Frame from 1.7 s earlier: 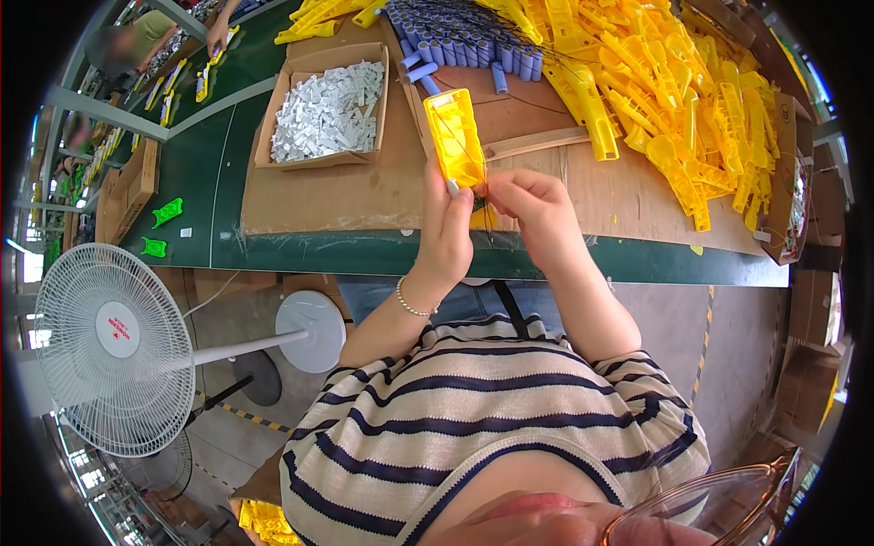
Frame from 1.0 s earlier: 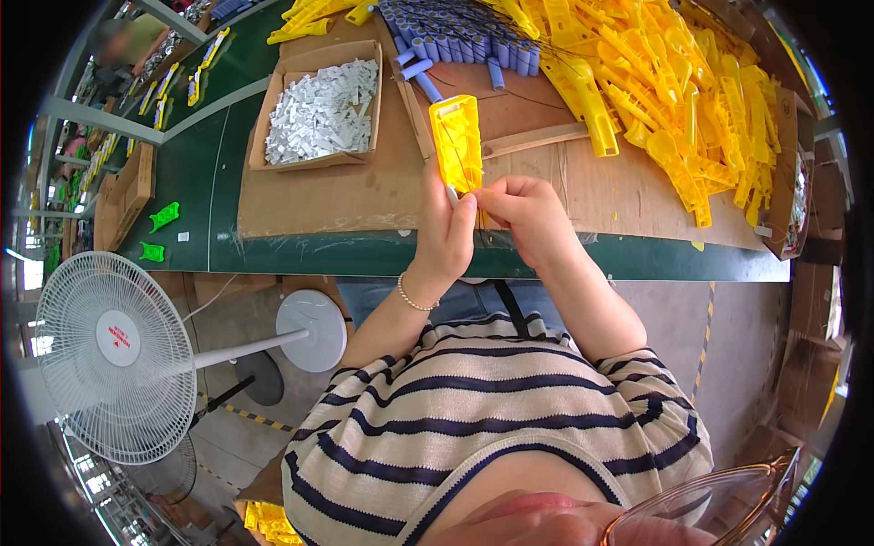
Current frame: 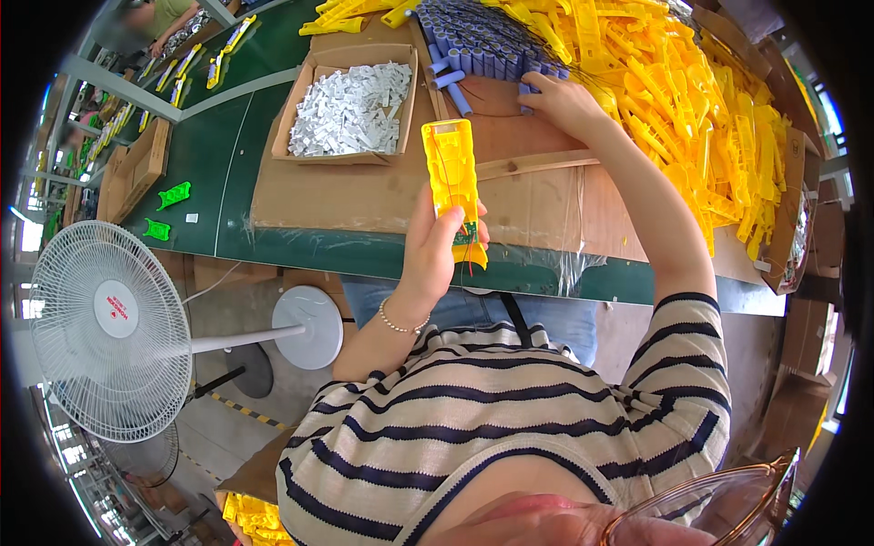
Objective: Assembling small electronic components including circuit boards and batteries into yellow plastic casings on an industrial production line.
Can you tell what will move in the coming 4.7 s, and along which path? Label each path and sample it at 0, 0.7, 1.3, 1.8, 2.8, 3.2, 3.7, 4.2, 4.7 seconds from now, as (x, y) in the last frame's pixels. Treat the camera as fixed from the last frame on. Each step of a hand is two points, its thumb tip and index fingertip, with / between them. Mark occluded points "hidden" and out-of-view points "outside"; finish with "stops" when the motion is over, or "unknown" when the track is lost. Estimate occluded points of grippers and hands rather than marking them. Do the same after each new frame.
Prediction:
yellow plastic casing with circuit board: (455, 187) (510, 189) (502, 196) (500, 213) (377, 237) (345, 241) (348, 236) (349, 235) (371, 209)
blue cylindrical battery: (526, 97) (524, 198) (515, 192) (505, 201) (365, 224) (332, 230) (335, 225) (337, 222) (363, 201)
small white plastic clip: hidden hidden hidden hidden hidden hidden hidden (378, 54) (437, 118)
left hand: (457, 208)/(465, 182) (510, 215)/(511, 187) (506, 226)/(510, 189) (484, 204)/(510, 192) (381, 234)/(384, 217) (348, 239)/(354, 224) (355, 235)/(358, 220) (355, 231)/(360, 219) (383, 211)/(387, 193)
right hand: (540, 106)/(526, 97) (524, 187)/(528, 173) (516, 188)/(530, 166) (501, 185)/(501, 156) (410, 109)/(411, 93) (402, 80)/(400, 80) (403, 78)/(399, 76) (385, 59)/(386, 57) (447, 103)/(434, 101)

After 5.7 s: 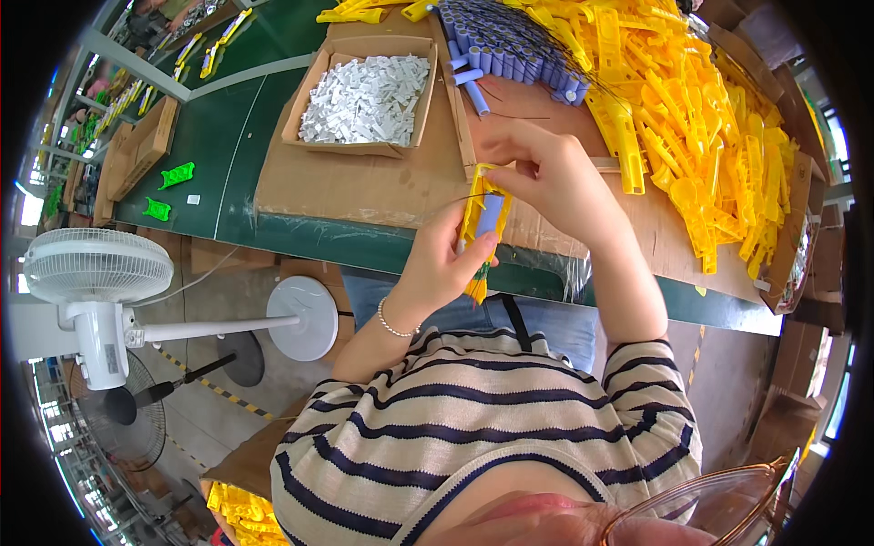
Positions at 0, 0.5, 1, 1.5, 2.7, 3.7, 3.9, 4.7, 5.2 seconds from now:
yellow plastic casing with circuit board: (483, 227) (452, 108) (282, 41) (291, 33) (269, 27) stops
blue cylindrical battery: (488, 218) (455, 143) (283, 43) (289, 34) (269, 29) stops
yellow plastic casing with circuit board: hidden hidden hidden hidden (504, 63) (468, 138) (492, 175) (513, 213) (525, 237)
white wired light module: hidden hidden hidden hidden hidden (590, 296) (591, 249) (551, 191) hidden
left hand: (493, 238)/(492, 215) (441, 153)/(447, 130) (287, 44)/(289, 54) (289, 33)/(277, 43) (509, 146)/(534, 53) (464, 198)/(475, 143) (484, 231)/(501, 190) (495, 262)/(511, 224) (506, 269)/(524, 255)
right hand: (500, 171)/(506, 143) (456, 189)/(461, 142) (501, 141)/(531, 90) outside (493, 238)/(512, 156) (588, 319)/(584, 262) (578, 274)/(559, 259) (575, 208)/(550, 229) (555, 200)/(539, 192)

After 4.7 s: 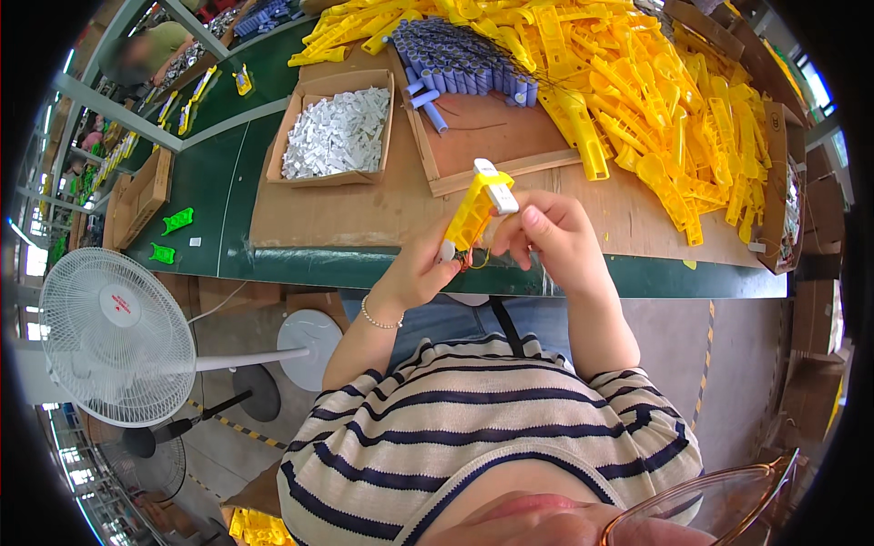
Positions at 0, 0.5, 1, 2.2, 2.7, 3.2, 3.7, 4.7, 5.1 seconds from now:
yellow plastic casing with circuit board: (472, 216) (484, 235) (469, 204) (443, 183) (447, 181) (446, 187) (452, 198) (447, 198) (432, 199)
left hand: (460, 263)/(474, 227) (470, 268)/(491, 253) (464, 233)/(475, 203) (438, 209)/(442, 174) (439, 210)/(441, 171) (440, 217)/(443, 177) (459, 222)/(461, 203) (449, 212)/(459, 199) (435, 213)/(444, 200)
right hand: (519, 197)/(503, 223) (504, 195)/(491, 191) (474, 233)/(491, 214) (472, 225)/(480, 228) (464, 224)/(471, 222) (463, 231)/(464, 234) (459, 243)/(467, 250) (493, 95)/(505, 86) (518, 101)/(531, 99)

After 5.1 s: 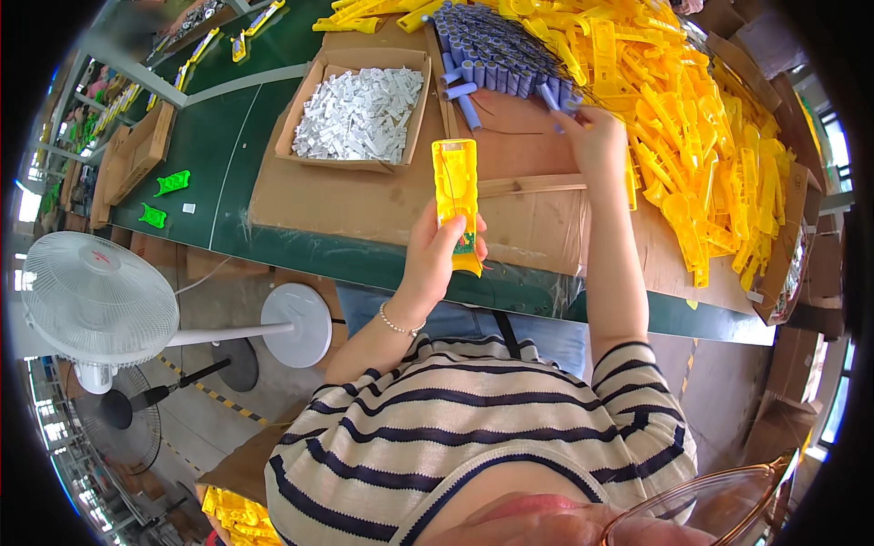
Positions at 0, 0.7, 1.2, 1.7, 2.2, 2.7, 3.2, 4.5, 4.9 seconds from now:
yellow plastic casing with circuit board: (457, 202) (505, 208) (504, 218) (504, 228) (473, 227) (380, 236) (352, 234) (429, 201) (443, 206)
blue cylindrical battery: (567, 112) (521, 220) (513, 213) (507, 210) (476, 216) (378, 224) (347, 222) (437, 210) (451, 212)
left hand: (459, 219)/(469, 205) (507, 239)/(504, 225) (511, 250)/(512, 221) (505, 238)/(515, 222) (478, 241)/(485, 228) (379, 244)/(391, 229) (350, 240)/(363, 227) (437, 242)/(413, 208) (455, 243)/(436, 217)
right hand: (559, 112)/(572, 112) (513, 220)/(521, 225) (503, 199)/(523, 206) (502, 196)/(504, 189) (468, 199)/(461, 184) (408, 106)/(400, 98) (414, 116)/(415, 105) (460, 169)/(450, 170) (464, 172)/(461, 173)

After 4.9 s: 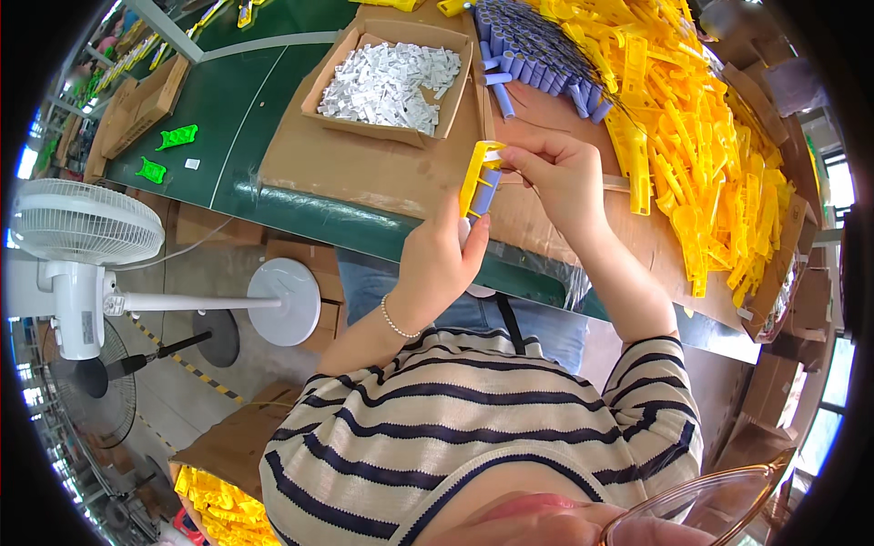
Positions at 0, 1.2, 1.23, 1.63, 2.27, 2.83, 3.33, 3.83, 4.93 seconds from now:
yellow plastic casing with circuit board: (477, 186) (499, 223) (501, 225) (510, 241) (499, 239) (493, 257) (431, 139) (301, 22) (299, 1)
blue cylindrical battery: (485, 192) (504, 209) (506, 211) (515, 219) (505, 218) (508, 241) (450, 156) (302, 24) (297, 3)
small white plastic clip: (494, 156) hidden hidden hidden (505, 179) (525, 201) hidden hidden hidden
left hand: (484, 224)/(468, 196) (502, 233)/(501, 223) (501, 235)/(501, 224) (508, 241)/(517, 237) (500, 232)/(507, 238) (489, 223)/(507, 251) (457, 164)/(460, 145) (307, 21)/(309, 22) (547, 146)/(525, 61)
right hand: (507, 154)/(503, 155) (516, 166)/(523, 154) (516, 167)/(523, 152) (503, 167)/(509, 164) (513, 182)/(502, 170) (535, 215)/(507, 204) (477, 189)/(480, 174) (631, 31)/(621, 6) (520, 130)/(553, 88)

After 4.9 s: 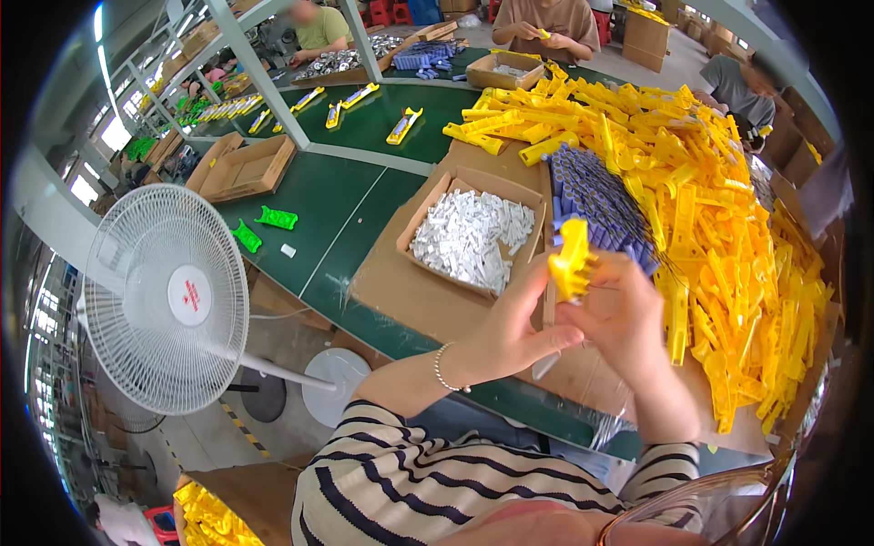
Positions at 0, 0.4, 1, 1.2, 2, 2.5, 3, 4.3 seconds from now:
yellow plastic casing with circuit board: (572, 259) (532, 338) (466, 317) (454, 316) (458, 311) (537, 358) (547, 372) (532, 354)
white wired light module: hidden hidden (587, 430) (588, 423) (571, 423) (559, 367) (565, 344) hidden
left hand: (581, 333)/(576, 257) (525, 392)/(545, 297) (455, 340)/(477, 270) (445, 335)/(455, 269) (464, 320)/(458, 280) (526, 368)/(546, 348) (534, 384)/(555, 366) (519, 367)/(540, 350)
right hand: (567, 309)/(596, 278) (512, 408)/(501, 367) (596, 415)/(580, 399) (576, 421)/(571, 404) (553, 414)/(553, 406) (567, 379)/(576, 360) (554, 383)/(580, 361) (548, 375)/(553, 373)

